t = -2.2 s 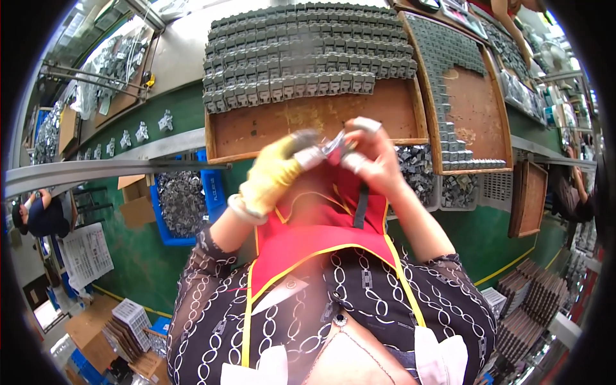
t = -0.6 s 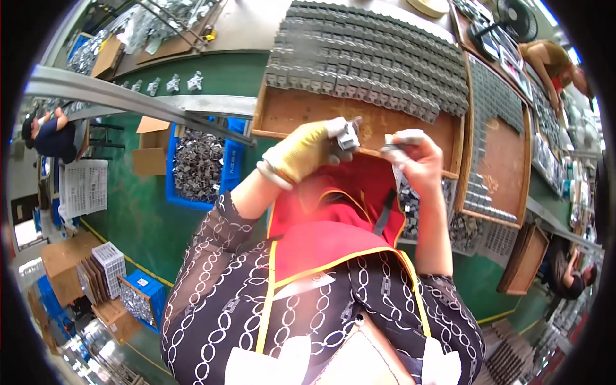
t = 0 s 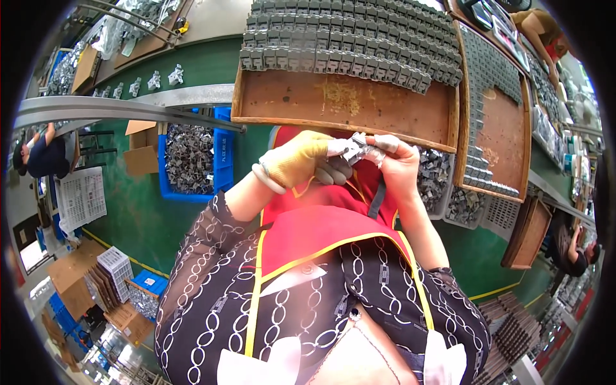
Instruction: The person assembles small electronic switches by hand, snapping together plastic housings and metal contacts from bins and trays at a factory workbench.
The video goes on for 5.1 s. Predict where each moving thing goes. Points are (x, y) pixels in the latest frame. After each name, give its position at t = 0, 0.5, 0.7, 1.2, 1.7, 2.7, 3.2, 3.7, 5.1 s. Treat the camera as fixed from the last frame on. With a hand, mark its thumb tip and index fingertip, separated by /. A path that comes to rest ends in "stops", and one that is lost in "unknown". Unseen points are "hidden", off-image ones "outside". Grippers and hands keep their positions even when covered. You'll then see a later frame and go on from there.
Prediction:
small grey switch assembly: (355, 148) (353, 157) (356, 157) (356, 159) (448, 99) (434, 87) stops
small grey switch assembly: (176, 74) (176, 74) (176, 74) (176, 74) (176, 74) (194, 65) (225, 60) (350, 133) (348, 144)
small grey plastic cover: hidden hidden hidden hidden hidden (483, 119) (458, 109) (370, 122) hidden
left hand: (343, 142)/(351, 155) (340, 147)/(347, 163) (342, 149)/(349, 165) (344, 155)/(350, 157) (295, 74)/(296, 60) (198, 69)/(195, 58) (214, 56)/(228, 49) (342, 122)/(354, 132) (345, 145)/(349, 140)
right hand: (366, 150)/(367, 138) (367, 157)/(366, 144) (367, 160)/(368, 142) (352, 170)/(352, 138) (443, 105)/(449, 92) (478, 122)/(485, 113) (457, 109)/(463, 100) (372, 136)/(370, 120) (353, 156)/(352, 124)

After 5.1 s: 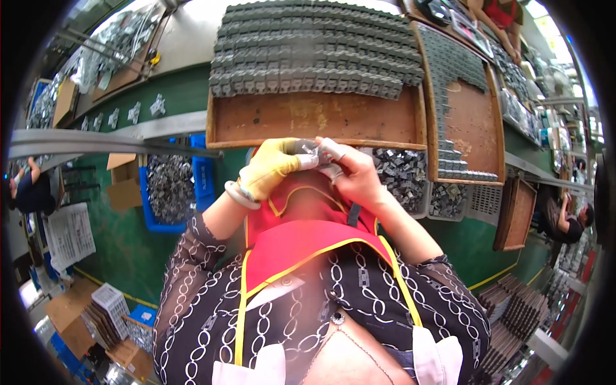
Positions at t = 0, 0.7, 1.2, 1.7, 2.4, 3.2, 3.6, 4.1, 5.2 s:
small grey switch assembly: (318, 156) (412, 99) hidden hidden hidden hidden hidden hidden hidden
small grey switch assembly: (158, 105) hidden hidden (164, 104) (308, 130) stops
small grey plastic cover: hidden hidden hidden (464, 120) (354, 142) (352, 135) (354, 135) (354, 135) (350, 127)
left hand: (316, 158)/(321, 153) (194, 77)/(192, 70) (171, 104)/(163, 94) (155, 103)/(161, 95) (296, 117)/(310, 125) (296, 119)/(310, 125) (297, 120)/(312, 124) (299, 120)/(313, 123) (294, 117)/(308, 124)
right hand: (326, 168)/(321, 138) (395, 101)/(412, 81) (435, 106)/(439, 99) (459, 114)/(463, 113) (350, 152)/(355, 140) (349, 143)/(353, 133) (350, 143)/(355, 134) (350, 143)/(354, 133) (344, 132)/(351, 125)

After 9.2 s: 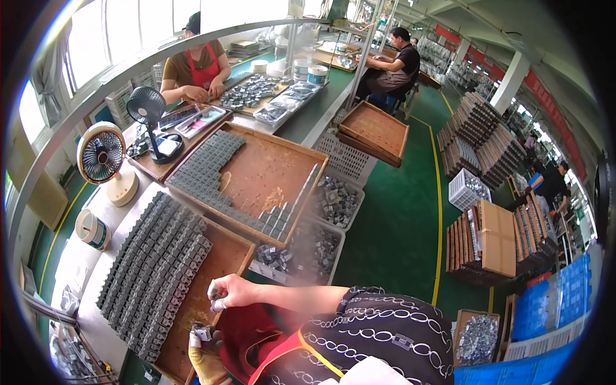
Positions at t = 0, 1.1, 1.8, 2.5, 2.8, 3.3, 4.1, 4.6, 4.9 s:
small grey switch assembly: (202, 332) (204, 332) (217, 337) (233, 337) (234, 336) (233, 333) (231, 340) (221, 228) (217, 232)
small grey plastic cover: (213, 298) (213, 299) (215, 314) (225, 324) hidden hidden hidden hidden hidden
left hand: (191, 335)/(200, 328) (193, 335)/(201, 328) (205, 339)/(214, 329) (219, 338)/(233, 331) (229, 337)/(237, 330) (220, 338)/(234, 334) (230, 343)/(235, 338) (151, 361)/(145, 355) (143, 368)/(137, 365)
right hand: (216, 307)/(213, 299) (217, 308)/(214, 299) (219, 322)/(215, 313) (230, 329)/(224, 323) (233, 319)/(226, 319) (240, 321)/(231, 319) (244, 338)/(222, 330) (224, 229)/(219, 216) (217, 238)/(205, 218)

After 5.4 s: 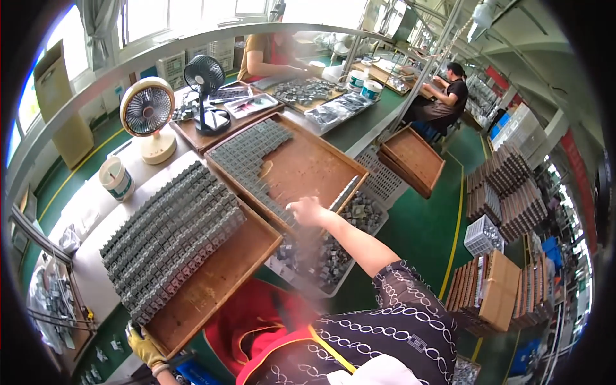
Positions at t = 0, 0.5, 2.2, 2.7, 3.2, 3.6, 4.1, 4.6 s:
small grey switch assembly: hidden hidden (239, 314) (245, 314) (251, 306) (248, 310) (253, 316) (242, 305)
left hand: (140, 330)/(131, 323) (127, 326)/(119, 320) (233, 318)/(237, 311) (246, 325)/(250, 316) (241, 307)/(255, 306) (239, 312)/(251, 312) (241, 319)/(257, 323) (244, 310)/(242, 300)
right hand: (295, 213)/(288, 210) (296, 210)/(290, 205) (243, 308)/(238, 300) (248, 305)/(244, 296) (261, 296)/(251, 292) (259, 300)/(250, 295) (260, 315)/(247, 306) (251, 307)/(235, 297)

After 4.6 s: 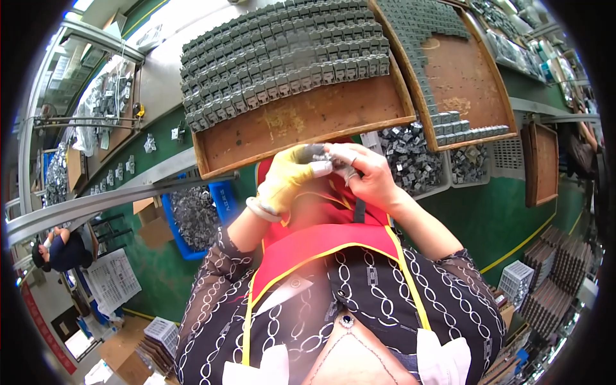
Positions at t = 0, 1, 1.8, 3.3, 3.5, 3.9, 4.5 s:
small grey switch assembly: (332, 160) (340, 149) (326, 152) (418, 83) (406, 73) (397, 61) hidden
left hand: (329, 167)/(334, 153) (336, 159)/(343, 148) (324, 165)/(331, 157) (199, 118)/(192, 104) (185, 125)/(181, 114) (184, 126)/(178, 111) (191, 130)/(187, 123)
right hand: (339, 168)/(331, 146) (347, 166)/(348, 127) (336, 175)/(334, 141) (413, 84)/(415, 76) (403, 74)/(409, 65) (393, 69)/(396, 45) (451, 115)/(448, 107)

